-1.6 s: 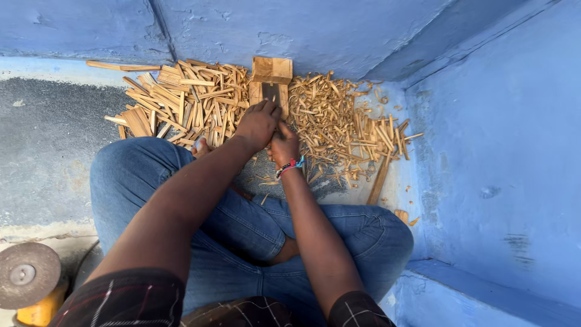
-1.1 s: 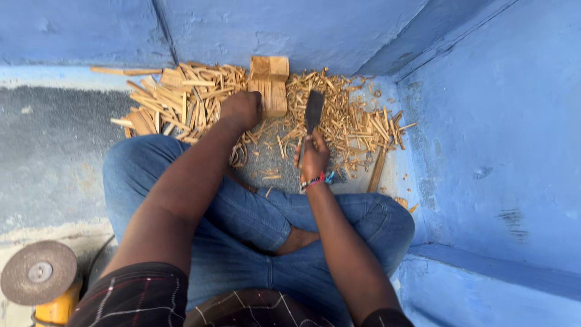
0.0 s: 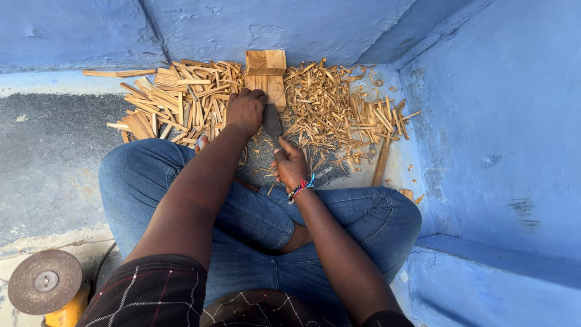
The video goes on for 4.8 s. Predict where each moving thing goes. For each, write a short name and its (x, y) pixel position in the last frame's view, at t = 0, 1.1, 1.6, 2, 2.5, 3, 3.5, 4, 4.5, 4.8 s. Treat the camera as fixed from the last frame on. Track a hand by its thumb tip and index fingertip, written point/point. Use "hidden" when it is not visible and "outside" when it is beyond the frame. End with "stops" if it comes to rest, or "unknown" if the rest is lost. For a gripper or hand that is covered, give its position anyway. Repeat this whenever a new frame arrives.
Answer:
wide flat chisel: (276, 139) (274, 124) (271, 118) (273, 115) (272, 112) (300, 131) (284, 130) (277, 142) (271, 127) (270, 115)
left hand: (260, 106)/(265, 99) (267, 111)/(267, 92) (267, 118)/(267, 101) (267, 118)/(266, 107) (265, 118)/(268, 108) (263, 103)/(268, 97) (260, 109)/(263, 103) (254, 110)/(262, 97) (259, 107)/(263, 93) (263, 117)/(261, 85)
right hand: (275, 151)/(280, 138) (272, 133)/(275, 124) (272, 129)/(273, 119) (271, 128)/(272, 117) (272, 123)/(276, 115) (298, 140)/(304, 130) (281, 141)/(286, 130) (276, 158)/(281, 139) (269, 143)/(276, 128) (267, 127)/(273, 114)

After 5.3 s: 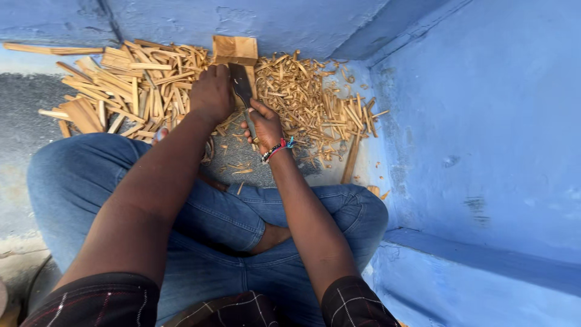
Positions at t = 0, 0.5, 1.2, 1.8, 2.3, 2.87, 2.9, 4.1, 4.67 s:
wide flat chisel: (246, 101) (299, 121) (267, 136) (271, 128) (265, 131) (268, 132) (268, 133) (282, 146) (347, 161)
short pale wooden stick: hidden hidden hidden hidden hidden hidden hidden (178, 123) (234, 197)
left hand: (230, 90)/(223, 75) (241, 109)/(236, 100) (304, 108)/(297, 92) (179, 66)/(178, 49) (140, 89)/(144, 82) (158, 97)/(153, 86) (158, 97)/(152, 87) (181, 133)/(178, 123) (237, 205)/(236, 178)
right hand: (249, 110)/(250, 99) (301, 134)/(300, 116) (269, 144)/(269, 133) (270, 144)/(274, 129) (266, 149)/(269, 131) (266, 148)/(270, 132) (266, 149)/(270, 133) (286, 161)/(291, 144) (338, 157)/(338, 155)

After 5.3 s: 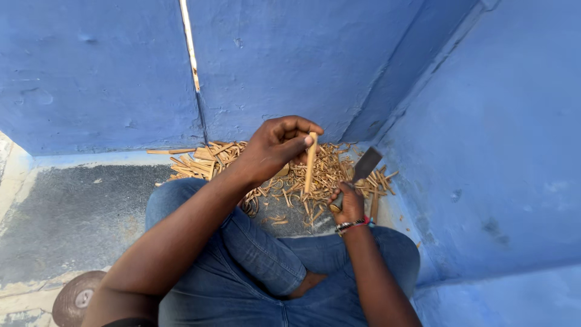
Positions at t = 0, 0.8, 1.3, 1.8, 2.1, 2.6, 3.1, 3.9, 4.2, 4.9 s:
wide flat chisel: (354, 180) (322, 178) (317, 181) (315, 181) (303, 175) (298, 185) (298, 187) stops
short pale wooden stick: (310, 163) (292, 156) (288, 154) (283, 161) stops
left hand: (310, 139)/(320, 133) (288, 136)/(291, 137) (283, 138)/(287, 138) (282, 153)/(284, 152) (281, 164)/(283, 163) (283, 166)/(283, 164) (283, 166)/(284, 163) (279, 170)/(282, 163) (285, 175)/(287, 157) (287, 176)/(290, 161)
right hand: (341, 178)/(342, 182) (318, 187)/(317, 186) (312, 191)/(311, 190) (309, 188)/(310, 187) (295, 185)/(298, 181) (292, 196)/(302, 185) (293, 195)/(302, 186) (295, 197)/(296, 190) (295, 194)/(296, 188) (295, 191)/(296, 185)

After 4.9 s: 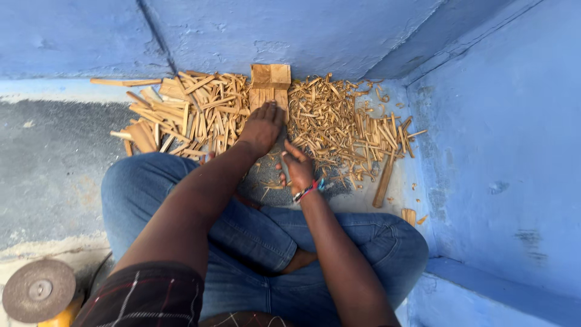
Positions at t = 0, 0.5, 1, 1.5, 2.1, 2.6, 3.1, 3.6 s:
wide flat chisel: (281, 145) (282, 151) (277, 138) (277, 139) (279, 123) (313, 132) (318, 124) (294, 137)
left hand: (273, 128)/(278, 106) (282, 130)/(282, 106) (276, 126)/(281, 105) (275, 126)/(275, 104) (277, 146)/(276, 129) (283, 120)/(269, 125) (262, 101)/(261, 104) (266, 119)/(271, 115)
right hand: (283, 152)/(285, 141) (283, 152)/(284, 141) (279, 142)/(282, 132) (280, 141)/(277, 131) (280, 132)/(282, 120) (309, 137)/(318, 125) (310, 133)/(318, 123) (292, 147)/(297, 135)

